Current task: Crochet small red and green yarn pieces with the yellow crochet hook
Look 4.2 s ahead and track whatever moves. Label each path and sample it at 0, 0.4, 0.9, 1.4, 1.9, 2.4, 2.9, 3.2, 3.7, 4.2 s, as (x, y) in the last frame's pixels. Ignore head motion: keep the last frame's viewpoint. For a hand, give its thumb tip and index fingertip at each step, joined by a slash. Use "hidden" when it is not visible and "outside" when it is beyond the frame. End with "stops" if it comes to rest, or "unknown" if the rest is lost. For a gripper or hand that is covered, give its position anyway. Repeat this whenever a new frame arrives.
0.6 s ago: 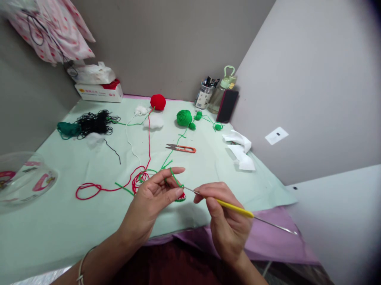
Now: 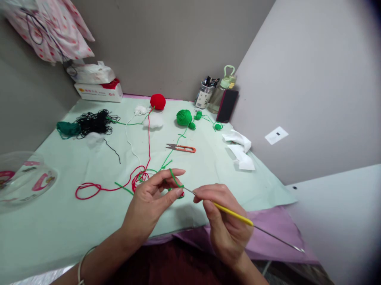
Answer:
yellow crochet hook: (233, 214) (228, 222) (229, 222) (231, 224) (230, 224) (227, 222) (224, 212) (193, 188) (166, 163) (161, 160)
small red and green crochet piece: (180, 194) (183, 196) (182, 197) (179, 194) (179, 196) (180, 197) (179, 201) (158, 182) (135, 159) (136, 156)
left hand: (185, 188)/(184, 173) (186, 187)/(186, 170) (187, 184)/(186, 173) (184, 182)/(181, 181) (185, 183)/(181, 182) (185, 186)/(182, 183) (187, 185)/(183, 188) (167, 166)/(162, 171) (142, 141)/(141, 148) (143, 138)/(142, 150)
right hand: (205, 200)/(195, 198) (200, 201)/(190, 196) (204, 200)/(194, 195) (204, 204)/(195, 198) (204, 204)/(193, 199) (203, 203)/(192, 198) (197, 198)/(188, 194) (192, 168)/(190, 153) unknown

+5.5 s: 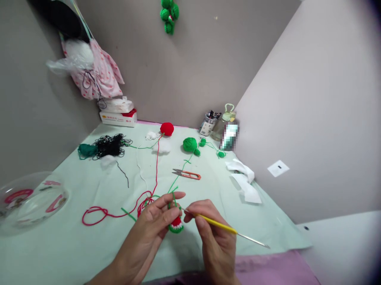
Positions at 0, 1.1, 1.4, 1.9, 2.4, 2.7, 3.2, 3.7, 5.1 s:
yellow crochet hook: (218, 225) (219, 237) (206, 257) (233, 216) (205, 260) (233, 217) (221, 219) (223, 215) (215, 209)
small red and green crochet piece: (176, 224) (184, 231) (182, 228) (182, 229) (186, 230) (183, 226) (187, 229) (190, 226) (189, 223)
left hand: (182, 202)/(182, 193) (188, 211)/(187, 194) (186, 208)/(185, 194) (189, 212)/(189, 195) (194, 209)/(190, 192) (190, 207)/(188, 192) (194, 211)/(190, 197) (190, 210)/(189, 208) (182, 221)/(192, 211)
right hand: (197, 216)/(186, 213) (193, 220)/(184, 216) (188, 225)/(181, 215) (217, 212)/(207, 216) (194, 226)/(185, 217) (213, 212)/(205, 213) (200, 212)/(194, 211) (207, 210)/(201, 210) (210, 209)/(205, 214)

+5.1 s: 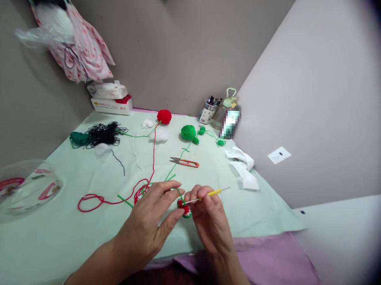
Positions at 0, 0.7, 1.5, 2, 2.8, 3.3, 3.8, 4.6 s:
yellow crochet hook: (211, 194) (219, 211) (221, 220) (223, 214) (226, 228) (214, 196) stops
small red and green crochet piece: (184, 208) (186, 215) (183, 218) (178, 215) (175, 211) (173, 210) (173, 211) (175, 216)
left hand: (176, 207)/(187, 197) (188, 208)/(184, 185) (188, 203)/(186, 187) (185, 198)/(184, 185) (183, 195)/(184, 184) (182, 195)/(181, 189) (181, 196)/(181, 189) (184, 201)/(181, 184)
right hand: (206, 194)/(200, 199) (197, 204)/(189, 204) (196, 206)/(187, 206) (198, 205)/(189, 205) (198, 210)/(191, 205) (203, 192)/(196, 195) (201, 193)/(194, 196) (201, 196)/(194, 199)

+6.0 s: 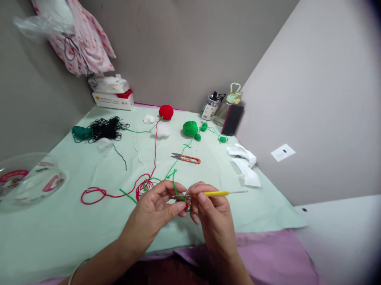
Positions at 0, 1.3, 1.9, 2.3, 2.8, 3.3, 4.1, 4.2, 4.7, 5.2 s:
yellow crochet hook: (213, 194) (221, 212) (219, 200) (235, 148) (184, 157) (183, 155) (187, 145) (187, 146) (184, 146) (178, 159)
small red and green crochet piece: (186, 205) (174, 218) (180, 211) (178, 187) (162, 159) (161, 165) (162, 155) (162, 155) (159, 155) (151, 150)
left hand: (191, 200)/(186, 193) (176, 179)/(175, 187) (177, 181)/(181, 179) (179, 178)/(179, 172) (169, 158)/(173, 158) (165, 165)/(167, 171) (163, 145)/(161, 157) (162, 145)/(159, 158) (162, 153)/(160, 159) (148, 150)/(150, 150)
right hand: (199, 192)/(192, 193) (199, 205)/(190, 204) (207, 199)/(199, 200) (217, 146)/(208, 145) (169, 157)/(177, 170) (171, 159)/(173, 171) (181, 145)/(181, 155) (180, 146)/(180, 156) (176, 147)/(175, 157) (173, 157)/(171, 170)

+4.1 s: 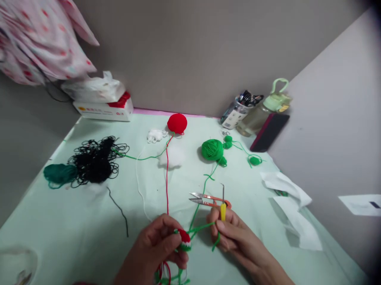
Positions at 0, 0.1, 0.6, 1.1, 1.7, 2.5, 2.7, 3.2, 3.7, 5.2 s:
yellow crochet hook: (223, 211) (220, 207) (222, 219) (210, 236) (198, 273) (222, 275) (229, 253) (210, 239) (208, 234) (211, 241)
small red and green crochet piece: (183, 240) (183, 237) (179, 235) (164, 222) (178, 263) (202, 267) (212, 244) (202, 231) (201, 228) (212, 257)
teal yarn skein: (60, 173) (60, 173) (60, 173) (60, 173) (60, 173) (147, 141) (143, 137) (133, 126) (122, 123) hidden
tangled black yarn: (96, 161) (96, 161) (96, 161) (96, 161) (96, 161) (162, 154) (155, 152) stops
loose red yarn strand: (164, 271) (164, 271) (164, 271) (164, 271) (164, 271) (164, 271) (164, 271) (164, 271) (164, 271) (157, 277)
left hand: (187, 232)/(181, 237) (184, 224)/(178, 235) (182, 226)/(176, 224) (159, 220)/(161, 218) (186, 255)/(181, 253) (169, 154)/(164, 140) (149, 135)/(145, 126) (137, 115)/(133, 109) (106, 116)/(119, 101) outside
right hand: (215, 220)/(212, 226) (213, 217)/(210, 225) (210, 232)/(206, 240) (205, 250)/(197, 254) (182, 266)/(180, 253) (202, 271)/(198, 269) (210, 249)/(202, 247) (213, 236)/(199, 228) (210, 233)/(198, 224) outside

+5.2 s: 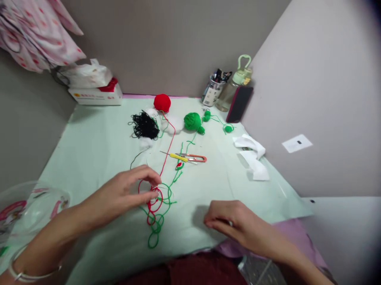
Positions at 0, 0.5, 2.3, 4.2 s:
yellow crochet hook: (179, 158) (170, 150) (175, 145) (169, 146)
small red and green crochet piece: (179, 165) (175, 164) (219, 148) (219, 148)
loose red yarn strand: (154, 199) (152, 202) (121, 158) (126, 137)
loose green yarn strand: (160, 215) (160, 215) (160, 215) (173, 145)
left hand: (159, 191)/(160, 187) (158, 205)/(167, 200) unknown
right hand: (206, 220)/(204, 231) (183, 164)/(178, 166) (176, 157)/(172, 159) (176, 153)/(173, 155)

